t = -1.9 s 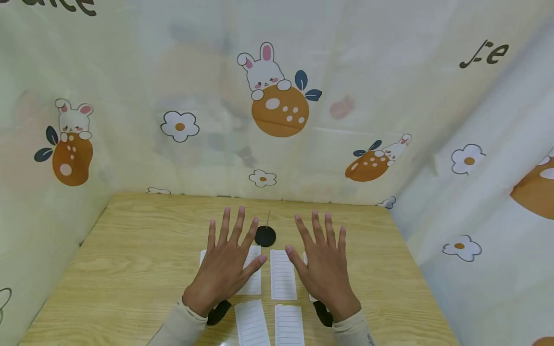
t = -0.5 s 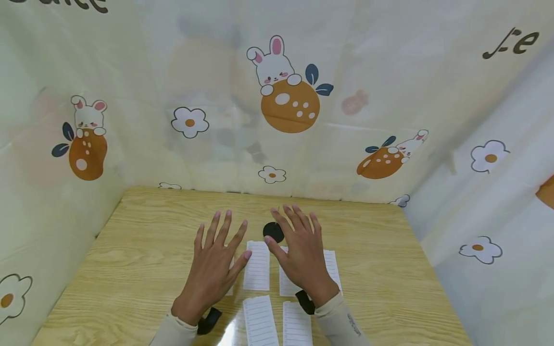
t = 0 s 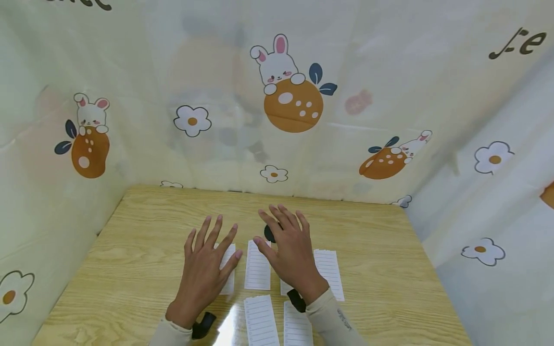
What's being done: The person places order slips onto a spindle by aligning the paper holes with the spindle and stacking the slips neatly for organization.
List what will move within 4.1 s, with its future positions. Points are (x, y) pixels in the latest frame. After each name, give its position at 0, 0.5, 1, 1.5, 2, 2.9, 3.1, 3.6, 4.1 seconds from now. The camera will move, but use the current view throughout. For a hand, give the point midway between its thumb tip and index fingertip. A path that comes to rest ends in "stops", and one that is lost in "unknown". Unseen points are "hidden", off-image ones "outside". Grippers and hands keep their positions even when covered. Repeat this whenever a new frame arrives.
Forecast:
left hand: (250, 238) (239, 242) (230, 250) (226, 258) (226, 264) (227, 270) stops
right hand: (267, 223) (254, 227) (242, 234) (238, 240) (237, 243) stops

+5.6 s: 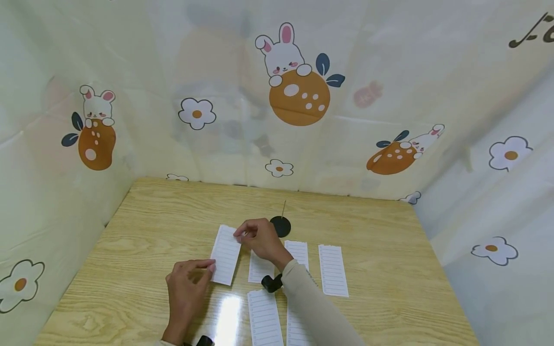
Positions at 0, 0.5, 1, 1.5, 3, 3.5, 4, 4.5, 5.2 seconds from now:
white lined paper slip: (225, 255) (222, 246) (219, 239) (217, 238) (234, 227) (241, 222) (250, 214) (257, 207) (267, 198)
left hand: (226, 260) (224, 254) (220, 251) (217, 249) (225, 231) (231, 224) (240, 216) (247, 207) (259, 197)
right hand: (247, 235) (248, 230) (249, 226) (249, 224) (265, 217) (272, 213) (280, 208) (286, 202) (297, 195)

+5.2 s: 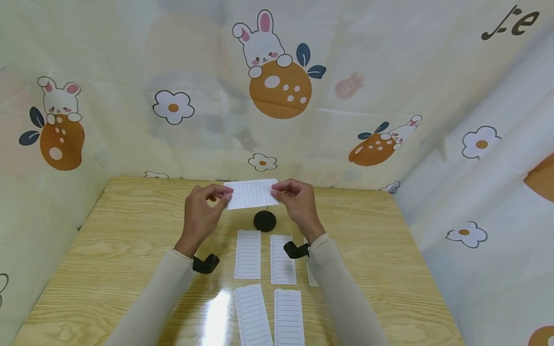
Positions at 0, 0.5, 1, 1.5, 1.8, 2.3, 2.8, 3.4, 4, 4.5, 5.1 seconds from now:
white lined paper slip: (251, 194) (255, 190) (255, 190) (254, 190) (255, 191) (255, 192) (256, 195) (255, 198) (254, 203) (254, 208) (253, 213)
left hand: (243, 193) (246, 189) (246, 187) (246, 188) (246, 189) (248, 190) (247, 192) (248, 196) (247, 200) (248, 205) (248, 209)
right hand: (281, 189) (285, 187) (283, 186) (283, 188) (283, 189) (284, 190) (284, 192) (283, 197) (282, 202) (280, 207) (280, 212)

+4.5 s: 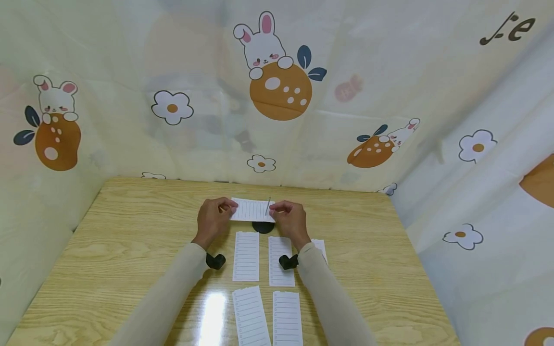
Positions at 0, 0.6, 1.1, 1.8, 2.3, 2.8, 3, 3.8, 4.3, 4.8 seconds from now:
left hand: (246, 206) (247, 210) (246, 212) (246, 213) (247, 212) (249, 213) (251, 215) (254, 238) (252, 254) (253, 264)
right hand: (279, 209) (278, 213) (278, 215) (278, 216) (279, 213) (281, 209) (283, 208) (284, 228) (277, 247) (275, 264)

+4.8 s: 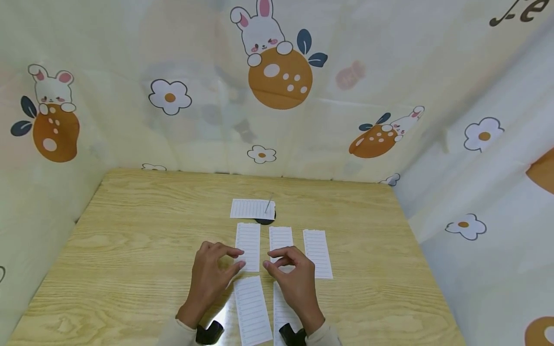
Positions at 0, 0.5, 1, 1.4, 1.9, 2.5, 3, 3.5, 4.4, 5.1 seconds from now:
left hand: (254, 255) (251, 268) (248, 285) (251, 297) (254, 310) (257, 317) (258, 318) (259, 318) (260, 317) (253, 308)
right hand: (275, 255) (272, 265) (266, 273) (263, 276) (263, 279) (263, 281) (265, 284) (265, 288) (269, 284) (272, 274)

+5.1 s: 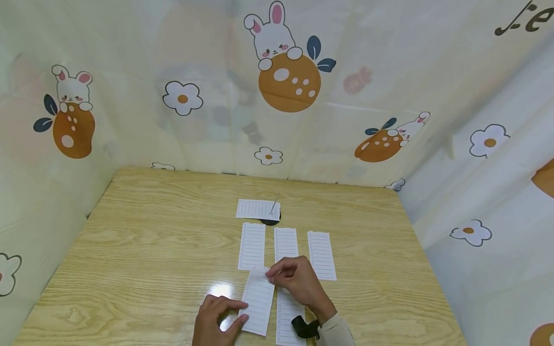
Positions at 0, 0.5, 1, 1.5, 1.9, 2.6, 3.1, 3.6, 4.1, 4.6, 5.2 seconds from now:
white lined paper slip: (257, 301) (252, 289) (247, 276) (245, 272) (247, 270) (252, 268) (253, 260) (255, 242) (258, 226) (264, 207) (267, 194)
left hand: (258, 306) (251, 295) (246, 287) (239, 280) (241, 278) (243, 273) (242, 262) (243, 243) (246, 226) (251, 206) (256, 192)
right hand: (277, 274) (278, 265) (279, 261) (277, 262) (280, 258) (282, 256) (284, 250) (286, 235) (289, 221) (294, 206) (297, 194)

